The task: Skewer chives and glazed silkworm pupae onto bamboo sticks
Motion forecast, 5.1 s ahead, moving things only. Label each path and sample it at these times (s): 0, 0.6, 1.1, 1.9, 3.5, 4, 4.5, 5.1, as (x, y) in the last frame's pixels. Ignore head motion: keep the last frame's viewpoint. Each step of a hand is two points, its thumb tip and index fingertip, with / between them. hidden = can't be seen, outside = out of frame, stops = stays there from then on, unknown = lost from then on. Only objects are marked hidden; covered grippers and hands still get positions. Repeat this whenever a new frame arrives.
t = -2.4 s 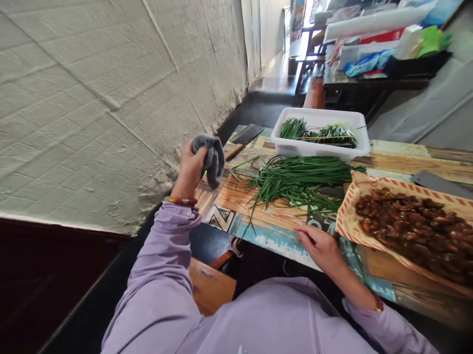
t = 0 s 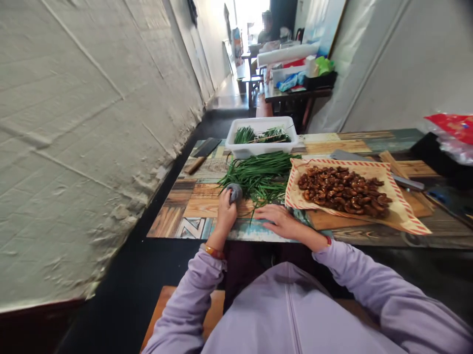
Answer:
gray cloth: (234, 193) (241, 176) (226, 199) (266, 169) (262, 179) stops
pile of loose green chives: (260, 174) (260, 165) (259, 169) (253, 163) stops
paper-lined tray of glazed pupae: (344, 192) (344, 192) (344, 192) (344, 192) (344, 195) (348, 189) (347, 188) (359, 188)
left hand: (231, 202)/(232, 189) (240, 185)/(241, 171) (227, 208)/(227, 193) (263, 174)/(267, 166) (299, 197)/(297, 192) (317, 206)/(312, 194) (308, 200)/(306, 185) (308, 201)/(303, 192)
right hand: (263, 224)/(255, 220) (252, 187)/(250, 183) (267, 229)/(259, 226) (278, 209)/(271, 206) unknown

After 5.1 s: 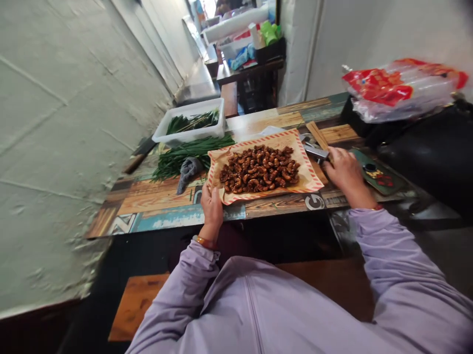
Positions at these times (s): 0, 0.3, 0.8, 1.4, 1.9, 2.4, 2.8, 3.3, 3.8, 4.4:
paper-lined tray of glazed pupae: (261, 169) (260, 170) (260, 172) (259, 172) (256, 170) (248, 172) stops
bundle of bamboo skewers: (319, 139) (316, 141) (337, 125) (341, 117) (290, 133) (273, 143) (257, 153) (261, 155) (311, 132) (323, 160)
single bamboo skewer: hidden hidden hidden hidden hidden hidden hidden hidden (231, 160) (204, 182)
left hand: (215, 189)/(216, 180) (210, 187)/(211, 181) (212, 188)/(212, 181) (212, 190)/(213, 182) (206, 185)/(207, 179) unknown
right hand: (326, 162)/(327, 148) (327, 159)/(331, 148) (340, 157)/(347, 141) (338, 155)/(342, 151) (308, 170)/(308, 174) (293, 176)/(294, 183) (275, 180)/(283, 188) (277, 179)/(285, 186) (314, 167)/(320, 176) (333, 162)/(337, 155)

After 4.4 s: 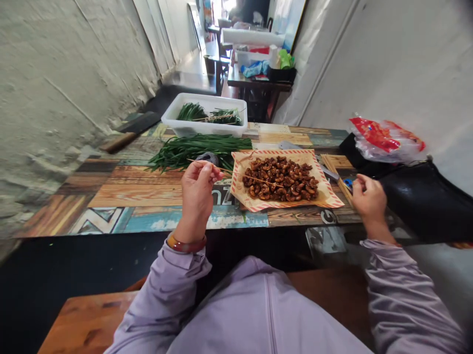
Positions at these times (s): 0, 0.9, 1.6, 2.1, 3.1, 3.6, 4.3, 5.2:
single bamboo skewer: (255, 181) (286, 206) (287, 208) (288, 210) (288, 213) (286, 212) (273, 194) (272, 202)
left hand: (215, 164)/(213, 169) (248, 185)/(251, 186) (246, 185)/(247, 185) (254, 190)/(251, 193) (257, 184)/(256, 173) (258, 181)/(258, 171) (260, 178)/(261, 169) (258, 183)/(256, 178)
right hand: (351, 183)/(352, 177) (284, 203)/(281, 199) unknown

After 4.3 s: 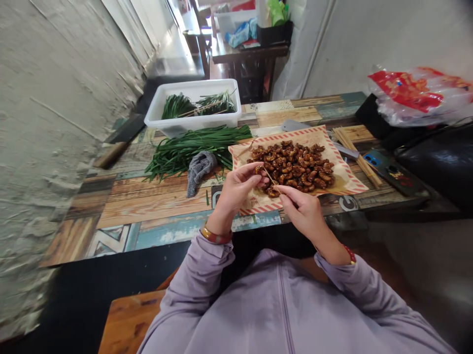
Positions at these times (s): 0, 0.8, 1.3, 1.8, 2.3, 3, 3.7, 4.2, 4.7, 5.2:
single bamboo skewer: (282, 192) (282, 202) (282, 209) (285, 212) (284, 212) (285, 213) (284, 211) (283, 211) (285, 215) (285, 215)
glazed silkworm pupa: (260, 171) (259, 180) (256, 181) (261, 183) (261, 185) (262, 185) (263, 186) (268, 190) (269, 194) (271, 197)
left hand: (265, 177)/(264, 165) (262, 185)/(259, 178) (256, 178)/(255, 173) (261, 177)/(257, 175) (262, 177)/(254, 178) (263, 180)/(255, 181) (267, 183)/(258, 180) (267, 188)/(263, 179) (270, 195)/(268, 189) (269, 197)/(269, 187)
right hand: (282, 197)/(272, 189) (282, 205)/(271, 197) (288, 218)/(275, 205) (289, 220)/(276, 206) (290, 220)/(276, 206) (290, 220)/(276, 207) (287, 219)/(275, 205) (289, 219)/(276, 206) (291, 222)/(279, 211) (291, 223)/(278, 213)

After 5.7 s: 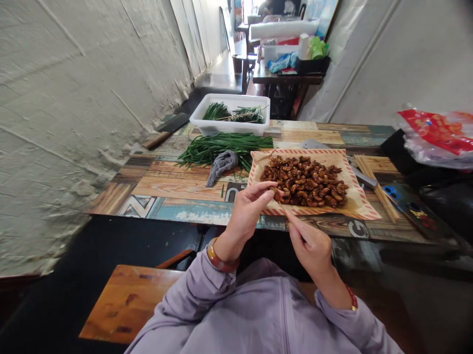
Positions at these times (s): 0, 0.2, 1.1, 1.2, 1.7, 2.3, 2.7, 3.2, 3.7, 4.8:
single bamboo skewer: (289, 216) (288, 216) (288, 215) (286, 215) (277, 221) (277, 220) (280, 219) (289, 205) (287, 206) (287, 197)
glazed silkworm pupa: (279, 194) (278, 194) (278, 194) (278, 196) (265, 195) (265, 196) (273, 203) (285, 192) (283, 193) (283, 189)
left hand: (277, 192)/(280, 187) (276, 192)/(279, 187) (275, 192)/(282, 189) (276, 192)/(282, 191) (264, 189)/(267, 186) (266, 190)/(268, 187) (272, 195)/(274, 192) (262, 177)/(263, 176) (267, 174)/(264, 172) (273, 156)/(274, 155)
right hand: (293, 225)/(282, 212) (291, 223)/(280, 210) (289, 221)/(279, 206) (287, 221)/(277, 208) (281, 228)/(271, 219) (280, 227)/(270, 218) (280, 221)/(270, 213) (291, 213)/(284, 206) (291, 212)/(282, 206) (290, 204)/(283, 197)

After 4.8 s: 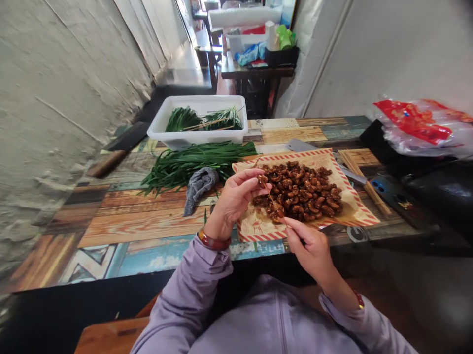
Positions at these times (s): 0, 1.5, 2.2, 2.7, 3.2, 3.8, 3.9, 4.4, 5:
glazed silkworm pupa: (262, 180) (254, 182) (257, 184) (259, 183) (258, 185) (259, 186) (260, 186) (261, 188) (264, 193)
left hand: (262, 179)/(262, 174) (255, 180)/(251, 178) (260, 184)/(255, 180) (256, 180)/(262, 179) (258, 186)/(260, 180) (258, 185)/(260, 180) (258, 185)/(260, 181) (260, 186)/(260, 183) (265, 190)/(264, 187)
right hand: (288, 230)/(279, 221) (286, 231)/(277, 221) (283, 227)/(275, 219) (285, 228)/(275, 219) (283, 228)/(275, 221) (283, 227)/(274, 220) (283, 227)/(274, 219) (281, 226)/(273, 218) (280, 222)/(273, 218)

